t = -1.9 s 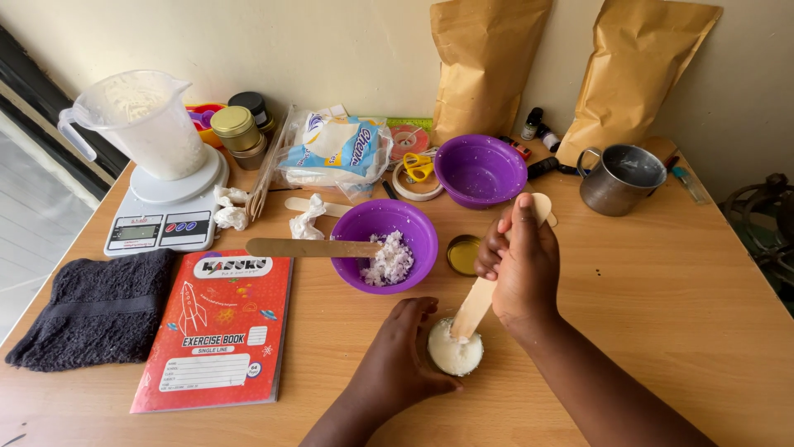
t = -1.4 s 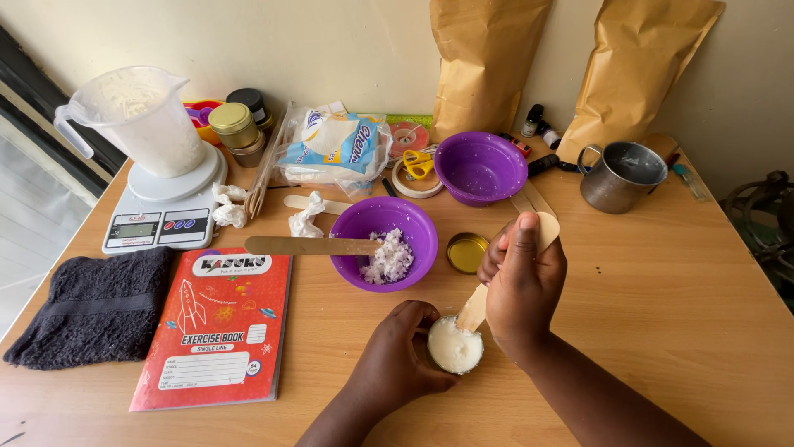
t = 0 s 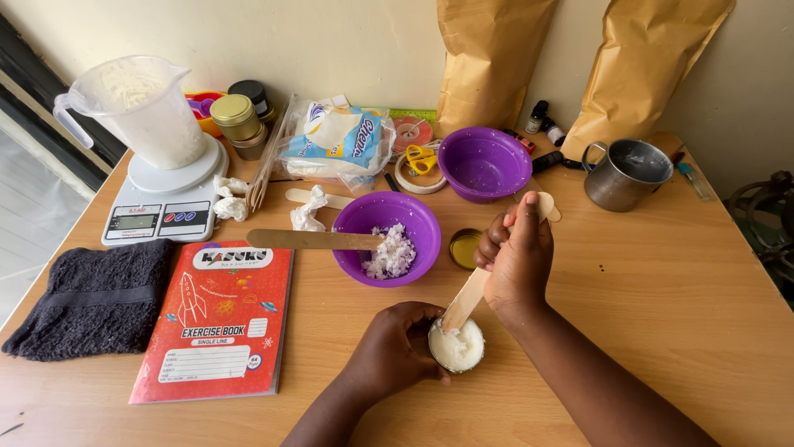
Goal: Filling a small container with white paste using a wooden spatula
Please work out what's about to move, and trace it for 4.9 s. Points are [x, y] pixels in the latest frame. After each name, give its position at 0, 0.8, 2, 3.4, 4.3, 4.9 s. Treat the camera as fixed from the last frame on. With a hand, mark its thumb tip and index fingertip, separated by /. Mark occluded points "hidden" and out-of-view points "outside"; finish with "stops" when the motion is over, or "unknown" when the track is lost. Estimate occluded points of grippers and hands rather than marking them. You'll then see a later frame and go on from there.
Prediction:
pale wooden spatula: [493, 263] [471, 271] [510, 262] [491, 262] [484, 263] [492, 264]
left hand: [449, 384]/[444, 318] [440, 382]/[453, 347] [454, 373]/[440, 313] [450, 383]/[455, 320] [440, 379]/[453, 306] [451, 395]/[439, 318]
right hand: [535, 194]/[513, 224] [498, 196]/[483, 228] [551, 203]/[524, 237] [534, 195]/[510, 225] [517, 198]/[493, 231] [508, 201]/[497, 213]

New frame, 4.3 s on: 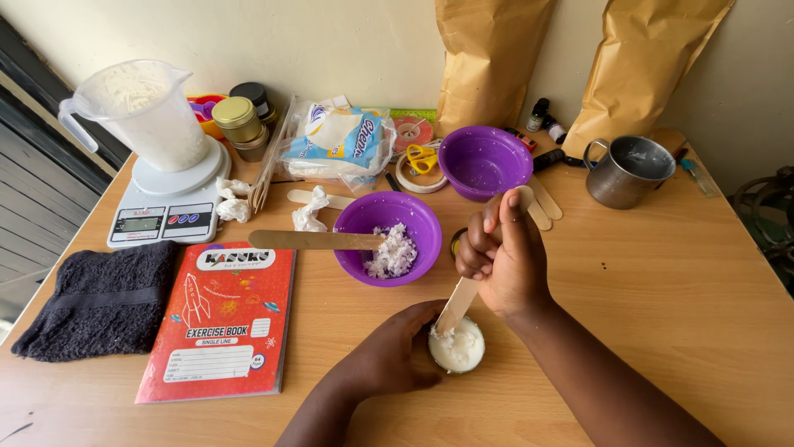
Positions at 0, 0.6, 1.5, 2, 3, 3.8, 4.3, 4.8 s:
pale wooden spatula: [483, 261] [491, 262] [500, 255] [485, 255] [496, 265] [483, 262] [482, 260] [489, 268]
left hand: [441, 377]/[453, 304] [452, 393]/[440, 316] [454, 392]/[445, 315] [439, 380]/[447, 310] [443, 373]/[442, 318] [440, 380]/[452, 322] [433, 366]/[451, 315] [444, 380]/[436, 320]
right hand: [515, 196]/[491, 229] [507, 200]/[497, 211] [504, 210]/[495, 181] [499, 194]/[468, 203] [556, 213]/[506, 241] [542, 199]/[501, 229] [535, 194]/[496, 226] [520, 212]/[486, 246]

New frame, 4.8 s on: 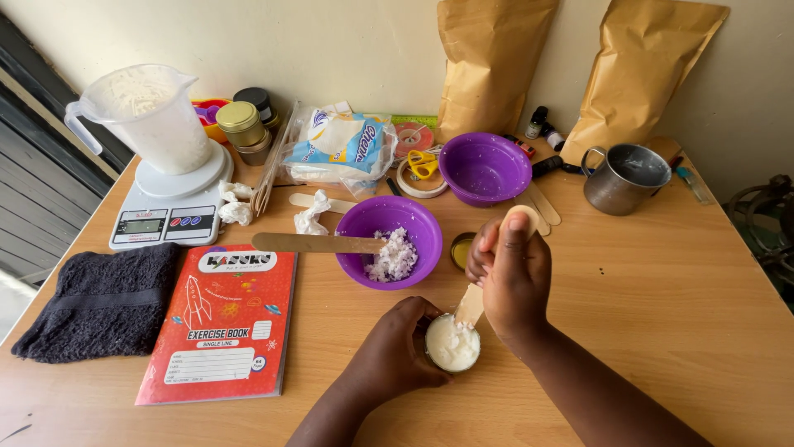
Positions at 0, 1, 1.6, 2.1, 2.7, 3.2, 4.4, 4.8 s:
left hand: [445, 383]/[437, 323] [448, 386]/[437, 322] [449, 385]/[438, 323] [447, 384]/[438, 325] [449, 382]/[438, 319] [452, 383]/[437, 322] [455, 385]/[437, 323] [449, 378]/[448, 306]
right hand: [521, 216]/[488, 249] [520, 198]/[498, 229] [519, 203]/[496, 232] [508, 210]/[489, 238] [514, 238]/[488, 265] [538, 200]/[508, 231] [523, 208]/[498, 235] [532, 195]/[505, 232]

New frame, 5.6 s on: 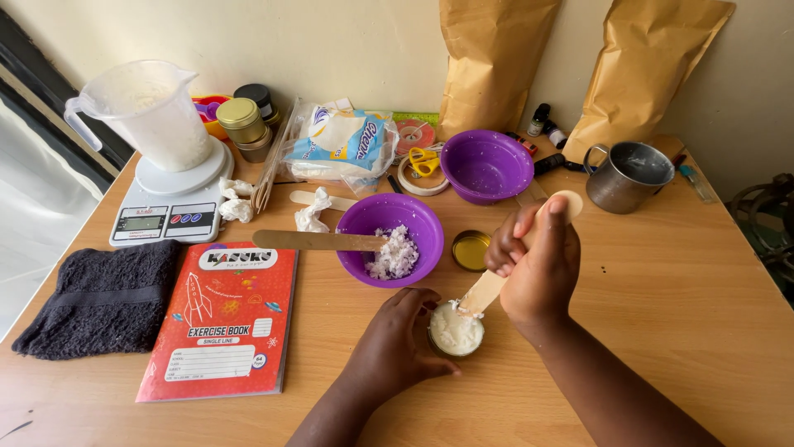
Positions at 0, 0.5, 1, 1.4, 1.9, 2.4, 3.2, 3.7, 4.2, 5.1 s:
pale wooden spatula: [516, 256] [503, 279] [512, 262] [508, 258] [486, 262] [500, 260] [512, 266] [500, 282] [503, 267] [492, 254]
left hand: [460, 377]/[438, 301] [464, 365]/[443, 303] [461, 370]/[443, 302] [456, 373]/[443, 303] [452, 385]/[453, 319] [434, 358]/[442, 291] [457, 376]/[427, 278] [457, 361]/[444, 307] [462, 367]/[446, 305] [460, 372]/[452, 307]
right hand: [559, 200]/[525, 234] [528, 252]/[500, 276] [558, 217]/[521, 247] [558, 204]/[522, 234] [533, 199]/[503, 232] [532, 208]/[505, 247] [546, 218]/[512, 253] [525, 263]/[498, 282] [540, 235]/[509, 257] [537, 196]/[507, 226]

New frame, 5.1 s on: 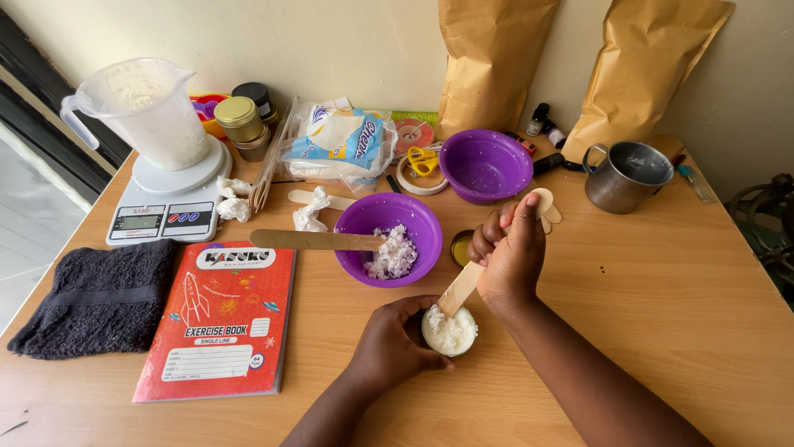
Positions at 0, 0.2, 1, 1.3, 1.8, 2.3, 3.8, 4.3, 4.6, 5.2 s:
small round tin of white paste: [449, 329] [449, 330] [448, 329] [447, 330] [447, 330] [447, 331] [366, 214] [364, 226] stops
pale wooden spatula: [491, 253] [483, 255] [497, 272] [500, 273] [505, 259] [497, 257] [465, 226] [438, 248] [438, 250] [446, 248]
left hand: [458, 371]/[451, 306] [454, 372]/[452, 306] [462, 355]/[432, 311] [457, 359]/[433, 306] [452, 369]/[435, 307] [452, 373]/[439, 308] [371, 237]/[355, 184] [353, 256]/[363, 200] [351, 256]/[365, 201] [364, 242]/[383, 207]
right hand: [536, 195]/[506, 224] [527, 192]/[499, 224] [521, 236]/[494, 268] [533, 240]/[499, 268] [547, 209]/[511, 239] [546, 197]/[513, 229] [476, 221]/[460, 221] [439, 255]/[436, 250] [438, 255]/[435, 247] [444, 253]/[440, 251]

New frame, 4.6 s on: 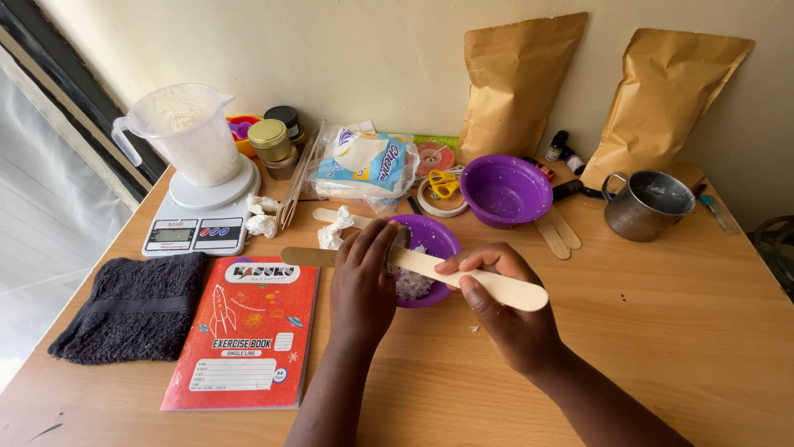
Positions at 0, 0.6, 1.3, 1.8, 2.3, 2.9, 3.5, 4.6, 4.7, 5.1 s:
small round tin of white paste: [390, 248] [387, 246] [386, 247] [392, 247] [401, 251] [391, 248] [390, 247] [464, 372] stops
pale wooden spatula: [466, 276] [474, 275] [496, 284] [499, 248] [481, 263] [465, 279] [467, 274] [536, 281] [518, 291] [495, 314]
left hand: [376, 277]/[392, 224] [389, 264]/[410, 231] [392, 256]/[408, 229] [379, 264]/[390, 220] [387, 268]/[402, 228] [382, 260]/[392, 223] [379, 259]/[387, 220] [463, 405]/[462, 350] [458, 405]/[466, 345] [465, 427]/[458, 325]
right hand: [467, 281]/[463, 272] [473, 280]/[468, 276] [501, 279]/[495, 281] [503, 242]/[497, 247] [466, 273]/[473, 261] [448, 281]/[454, 277] [455, 277]/[463, 276] [551, 227]/[545, 254] [519, 242]/[514, 260] [482, 263]/[482, 297]

